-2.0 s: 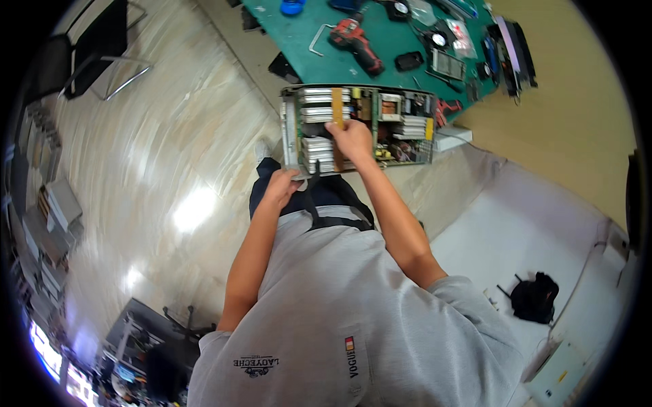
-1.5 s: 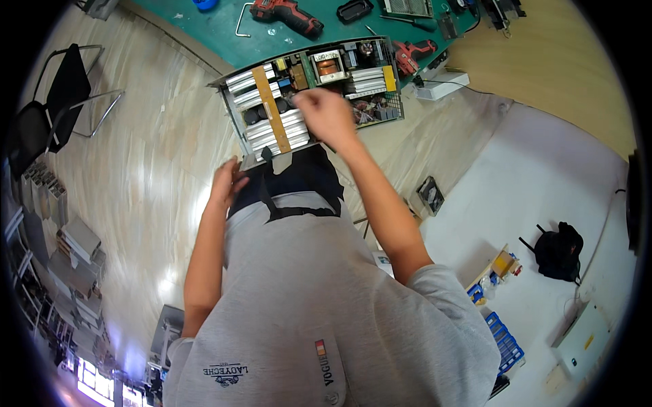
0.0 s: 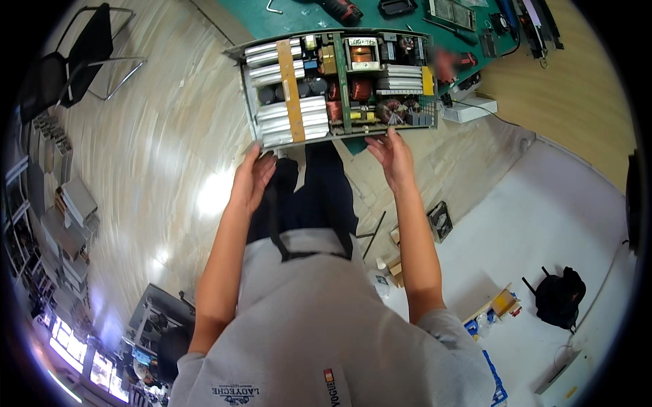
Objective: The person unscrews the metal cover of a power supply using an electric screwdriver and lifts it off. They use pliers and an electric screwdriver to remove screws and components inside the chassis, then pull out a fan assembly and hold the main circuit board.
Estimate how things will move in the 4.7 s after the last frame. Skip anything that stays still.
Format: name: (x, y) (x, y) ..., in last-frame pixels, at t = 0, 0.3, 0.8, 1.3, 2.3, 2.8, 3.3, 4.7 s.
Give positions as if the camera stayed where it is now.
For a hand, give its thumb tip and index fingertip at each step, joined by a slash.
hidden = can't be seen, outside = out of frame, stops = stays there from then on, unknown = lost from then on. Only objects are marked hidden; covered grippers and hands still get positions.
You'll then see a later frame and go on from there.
metal power supply unit: (338, 86) (340, 89) (335, 92) (319, 103) (330, 95) (350, 96) stops
left hand: (254, 147)/(264, 148) (252, 150)/(265, 145) (248, 150)/(263, 134) (261, 146)/(275, 131) (257, 151)/(269, 132) (250, 153)/(255, 135) (244, 159)/(247, 141) (242, 155)/(243, 138)
right hand: (393, 129)/(379, 130) (386, 135)/(371, 131) (387, 136)/(372, 128) (393, 130)/(377, 120) (386, 134)/(372, 125) (374, 138)/(365, 133) (369, 145)/(366, 129) (356, 146)/(353, 130)

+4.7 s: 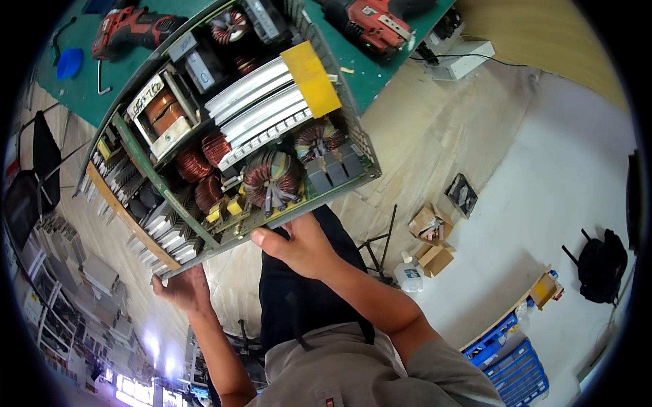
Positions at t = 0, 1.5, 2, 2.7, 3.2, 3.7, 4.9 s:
metal power supply unit: (226, 142) (214, 153) (216, 153) (237, 139) (238, 135) (195, 157) (172, 178)
left hand: (153, 278)/(158, 242) (162, 279)/(167, 244) (168, 275)/(182, 237) (200, 258)/(205, 233) (195, 257)/(204, 236) (168, 255)/(195, 231) (89, 191)/(92, 177)
right hand: (256, 237)/(253, 204) (281, 231)/(280, 194) (294, 219)/(289, 181) (286, 217)/(282, 180) (313, 200)/(302, 217) (173, 238)/(193, 224) (146, 215)/(167, 209)

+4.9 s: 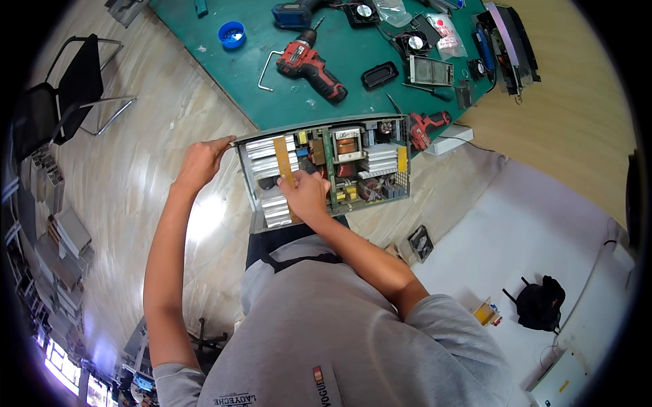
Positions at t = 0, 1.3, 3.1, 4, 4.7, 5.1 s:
metal power supply unit: (326, 170) (327, 170) (316, 179) (318, 182) (303, 181) (308, 179)
red and black cordless drill: (310, 68) (310, 68) (301, 24) (310, 12) stops
U-shaped metal handle: (266, 69) (266, 69) (266, 69) (266, 69) (257, 12) hidden
left hand: (226, 146)/(231, 137) (236, 217)/(229, 205) (235, 230)/(236, 223) (235, 227)/(235, 222) (242, 229)/(240, 225) (243, 224)/(242, 218)
right hand: (280, 183)/(290, 185) (299, 178)/(304, 178) (313, 39)/(320, 26) (307, 99)/(313, 94) (279, 19)/(274, 26) outside

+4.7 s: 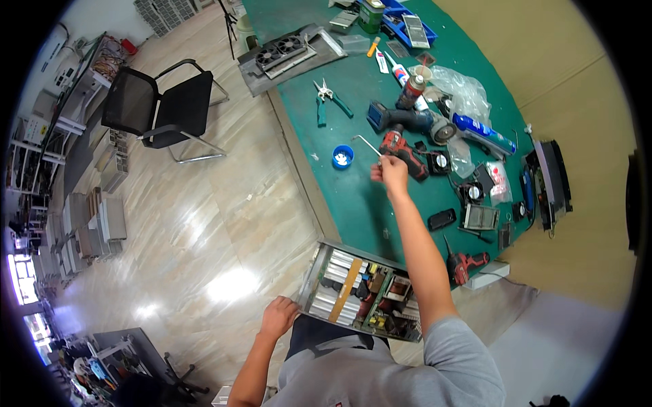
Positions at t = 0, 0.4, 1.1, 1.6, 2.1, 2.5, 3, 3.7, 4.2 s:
metal power supply unit: (365, 293) (369, 293) (373, 294) (377, 308) (380, 281) (378, 281) (382, 272) (387, 262) (385, 266)
left hand: (297, 312)/(298, 308) (300, 308)/(301, 304) (296, 307)/(294, 305) (295, 281)/(288, 273) (325, 230)/(320, 226) (301, 266)/(300, 252) (313, 260)/(310, 250) (379, 200)/(361, 196) (405, 201)/(383, 199)
right hand: (383, 157)/(377, 161) (362, 73)/(369, 77) (418, 325)/(418, 322) (436, 324)/(428, 336) (460, 286)/(446, 300) (456, 288)/(439, 282) (462, 276)/(447, 281) (450, 291)/(443, 279) (442, 303)/(435, 293)

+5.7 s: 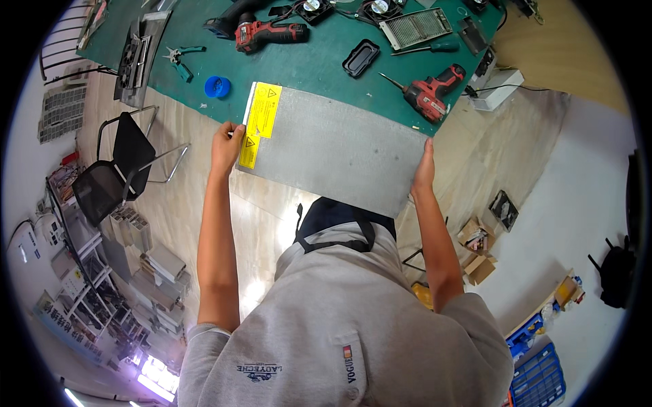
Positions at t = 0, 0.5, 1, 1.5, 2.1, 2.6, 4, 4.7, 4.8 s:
metal power supply unit: (332, 148) (327, 139) (310, 115) (309, 114) (312, 129) (332, 148) (340, 147) stops
left hand: (242, 125)/(241, 132) (244, 125)/(242, 130) (254, 122)/(251, 128) (255, 123)/(250, 128) (254, 117)/(254, 124) (246, 124)/(247, 125) (238, 114)/(237, 116) (232, 110)/(231, 113) (231, 110)/(230, 112)
right hand: (433, 140)/(421, 135) (429, 133)/(439, 125) (292, 95)/(288, 91) (283, 88)/(288, 91) (290, 100)/(292, 95) (436, 167)/(432, 163) (405, 199)/(403, 203) (408, 186)/(415, 183) (408, 177)/(415, 173)

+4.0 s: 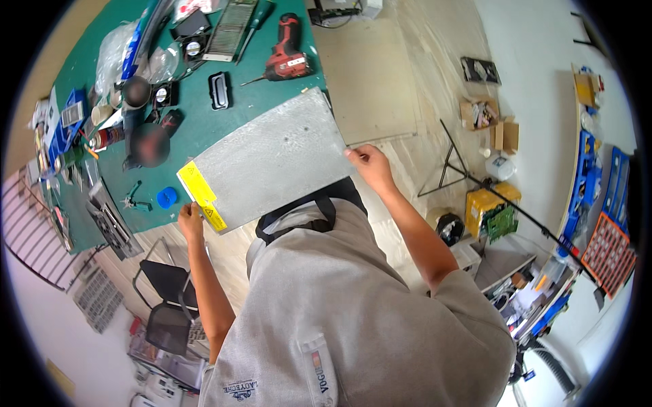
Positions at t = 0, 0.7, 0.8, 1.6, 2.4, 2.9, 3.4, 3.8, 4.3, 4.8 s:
metal power supply unit: (270, 160) (271, 158) (269, 158) (264, 159) (290, 157) (290, 159) (292, 163) (289, 164) (277, 170) (272, 173)
left hand: (193, 202)/(195, 204) (188, 204)/(190, 205) (187, 204)/(190, 205) (183, 205)/(186, 205) (200, 190)/(203, 192) (198, 193)/(201, 195) (204, 194)/(206, 197) (205, 195)/(209, 194) (193, 207)/(198, 209) (187, 207)/(191, 212)
right hand: (349, 149)/(355, 152) (337, 139)/(349, 128) (330, 132)/(343, 120) (322, 140)/(340, 133) (355, 112)/(348, 131) (354, 112)/(350, 135) (362, 113)/(358, 129) (363, 118)/(355, 125) (356, 117)/(353, 127) (347, 122)/(341, 129)

